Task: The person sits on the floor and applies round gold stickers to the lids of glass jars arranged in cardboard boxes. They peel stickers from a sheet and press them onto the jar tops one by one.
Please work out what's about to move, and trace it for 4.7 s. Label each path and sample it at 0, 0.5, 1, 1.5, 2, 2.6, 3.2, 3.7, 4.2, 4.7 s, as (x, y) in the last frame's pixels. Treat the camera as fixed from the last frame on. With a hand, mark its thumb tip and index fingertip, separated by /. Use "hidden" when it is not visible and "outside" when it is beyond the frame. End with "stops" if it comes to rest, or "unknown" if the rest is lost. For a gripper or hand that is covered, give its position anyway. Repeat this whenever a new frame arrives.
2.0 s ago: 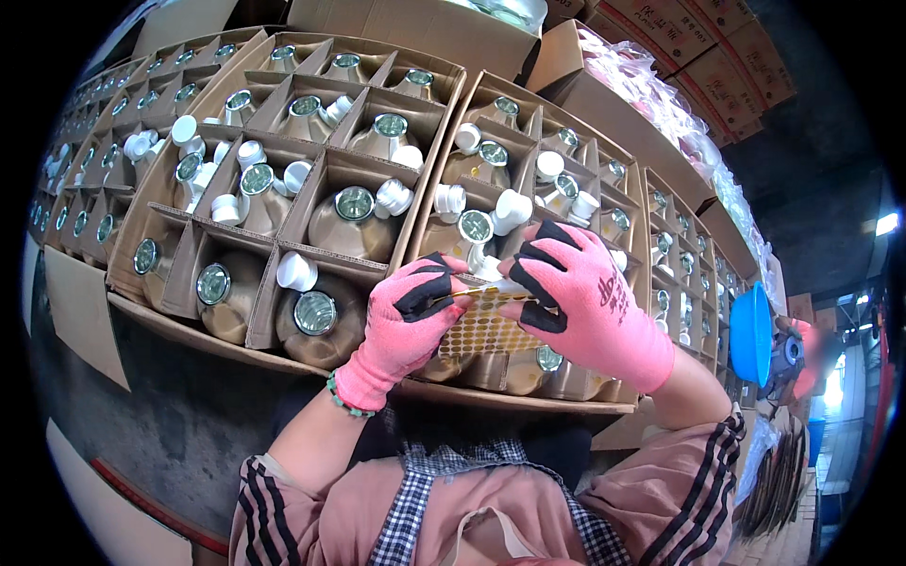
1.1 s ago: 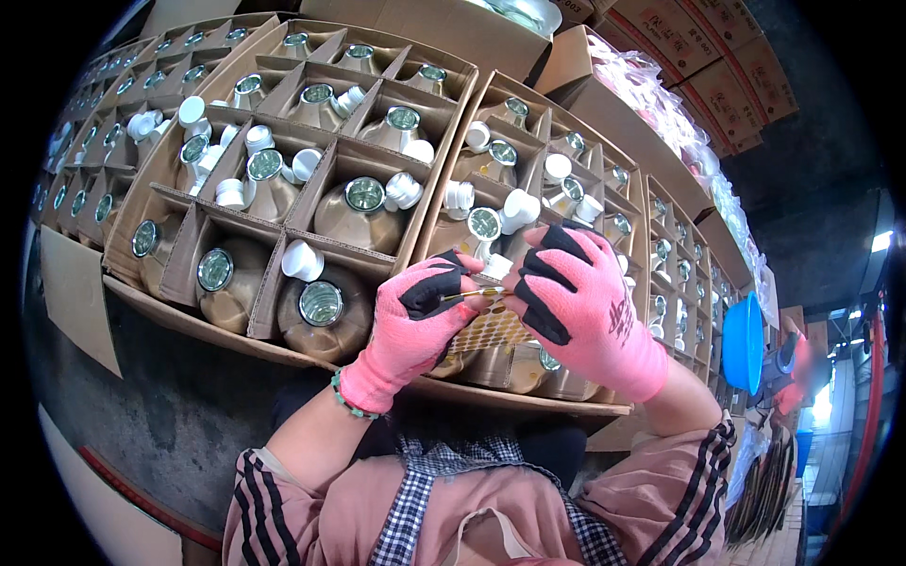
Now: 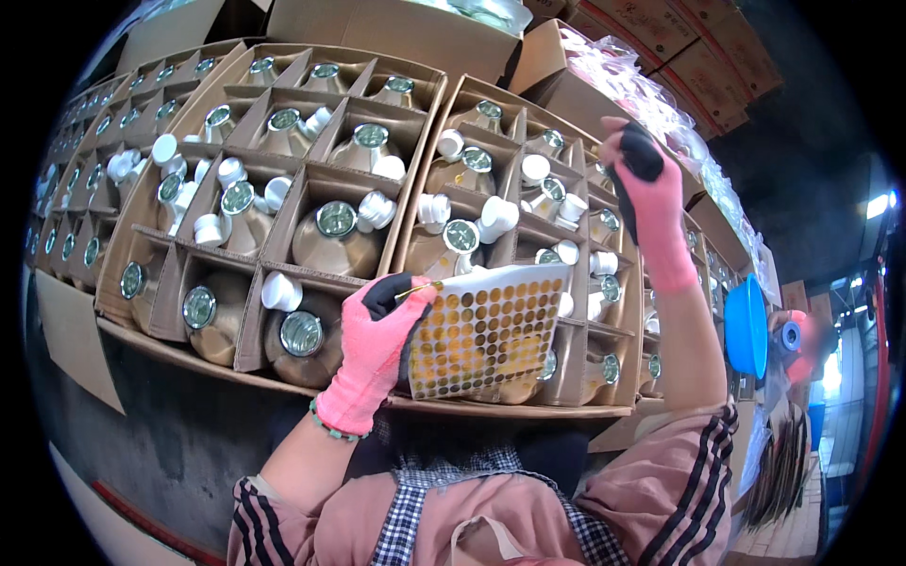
sheet of round gold stickers: (484, 333) (465, 318) (464, 316) (467, 314) (465, 339) (448, 341) (455, 349) (457, 345) (482, 331) (477, 332)
left hand: (428, 294)/(425, 283) (403, 280)/(401, 271) (405, 289)/(401, 286) (416, 286)/(407, 276) (445, 327)/(441, 303) (442, 321)/(437, 303) (442, 328)/(443, 306) (445, 321)/(440, 291) (428, 291)/(424, 278) (431, 302)/(425, 290)
right hand: (604, 155)/(606, 149) (553, 148)/(558, 143) (546, 155)/(541, 139) (511, 175)/(522, 156) (484, 314)/(492, 294) (479, 318)/(476, 302) (468, 324)/(453, 293) (461, 309)/(454, 294) (535, 127)/(540, 116) (478, 122)/(477, 120)

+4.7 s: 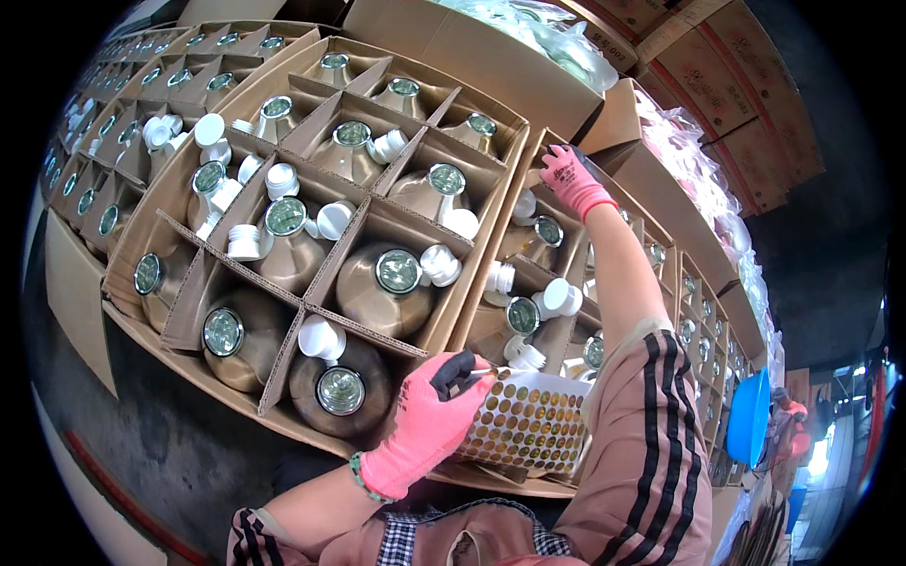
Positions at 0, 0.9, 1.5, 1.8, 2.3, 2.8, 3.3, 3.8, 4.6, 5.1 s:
sheet of round gold stickers: (527, 422) (527, 422) (521, 409) (482, 390) (456, 378) (498, 406) (255, 387) (172, 343) (236, 310) (255, 313)
left hand: (486, 384)/(482, 368) (495, 381)/(491, 368) (478, 356)/(471, 344) (432, 342)/(435, 332) (420, 330)/(418, 323) (448, 357)/(450, 349) (212, 297)/(225, 291) (175, 297)/(188, 300) (176, 220)/(202, 220) (194, 231)/(207, 224)
right hand: (549, 180)/(548, 178) (575, 188)/(563, 176) (584, 530)/(654, 541) outside (535, 500)/(545, 481) (542, 492)/(556, 474) (329, 464)/(355, 443) (363, 472)/(385, 447) (312, 451)/(315, 439) (313, 445)/(319, 439)

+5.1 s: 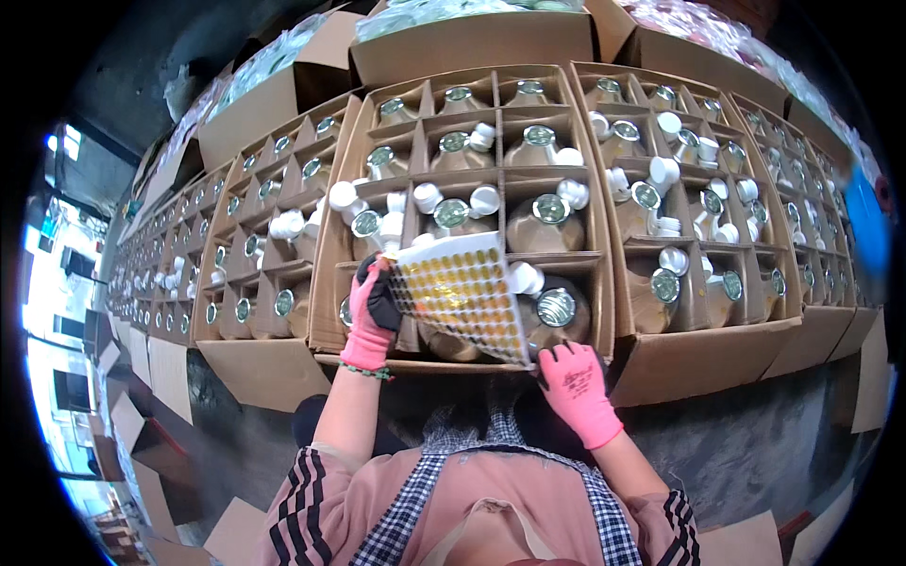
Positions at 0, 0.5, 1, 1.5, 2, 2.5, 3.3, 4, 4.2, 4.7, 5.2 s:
sheet of round gold stickers: (456, 297) (442, 322) (407, 329) (401, 331) (372, 295) (382, 282) (354, 334) (329, 285) (318, 260) (316, 261) (335, 310)
left hand: (376, 264)/(383, 255) (409, 309)/(417, 300) (393, 336)/(392, 320) (394, 324)/(395, 312) (283, 257)/(288, 242) (297, 255)/(302, 243) (352, 325)/(357, 306) (264, 253)/(272, 246) (237, 265)/(239, 253) (240, 267)/(240, 254) (306, 282)/(315, 264)
right hand: (543, 373)/(546, 364) (442, 360)/(455, 322) (438, 339)/(427, 314) (431, 347)/(410, 326) (561, 342)/(562, 331) (563, 334)/(561, 321) (376, 324)/(364, 308) (434, 311)/(426, 303) (460, 341)/(456, 329) (464, 342)/(453, 323) (356, 325)/(358, 284)

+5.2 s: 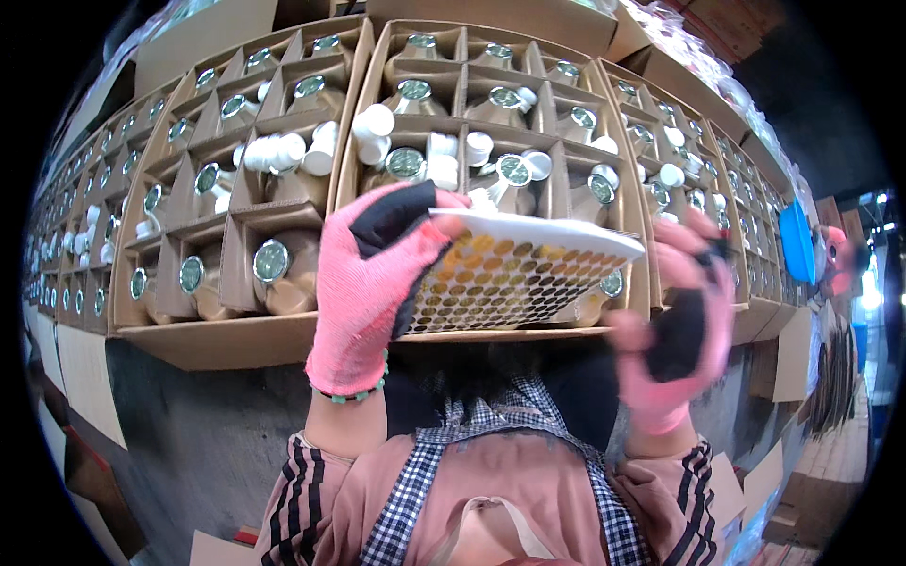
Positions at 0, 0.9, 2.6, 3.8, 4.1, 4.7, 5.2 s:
sheet of round gold stickers: (512, 273) (529, 262) (540, 269) (542, 262) (538, 262) (513, 286) (514, 262)
left hand: (456, 226)/(455, 200) (392, 191)/(391, 176) (433, 250)/(419, 184) (405, 245)/(406, 209) (398, 248)/(405, 213) (385, 260)/(380, 244) (381, 211)/(371, 177)
right hand: (624, 297)/(655, 249) (626, 284)/(666, 210) (597, 312)/(653, 236) (611, 305)/(642, 283) (613, 316)/(650, 283) (622, 322)/(636, 294) (629, 288)/(645, 258)

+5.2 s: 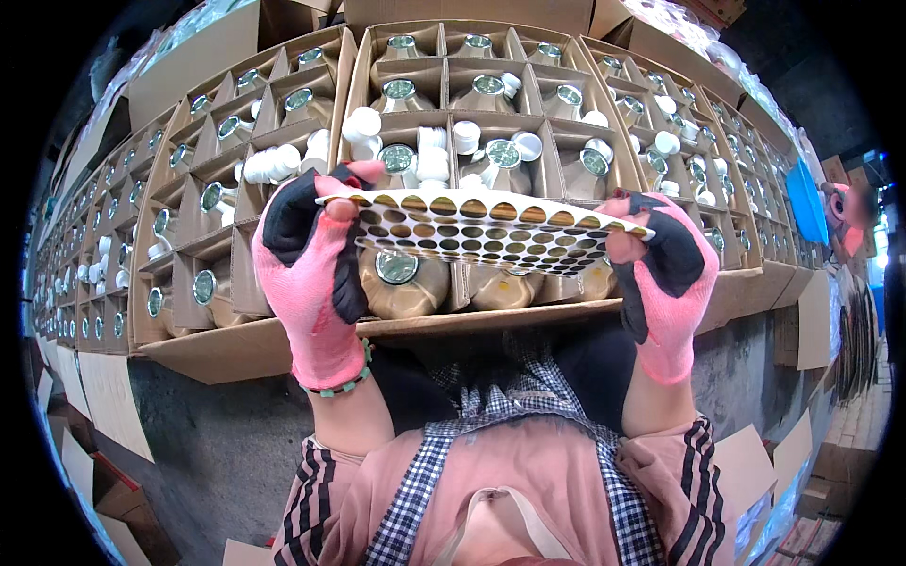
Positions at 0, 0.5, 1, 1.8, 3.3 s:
sheet of round gold stickers: (484, 232) (481, 258) (487, 263) (483, 270) (277, 161)
left hand: (350, 200)/(344, 173) (382, 246)/(387, 226) (412, 279)/(407, 237) (391, 272)/(385, 238) (215, 222)/(207, 205)
right hand: (614, 249)/(622, 214) (562, 281)/(570, 253) (578, 279)/(584, 257) (575, 271)/(585, 253) (416, 304)/(405, 295)

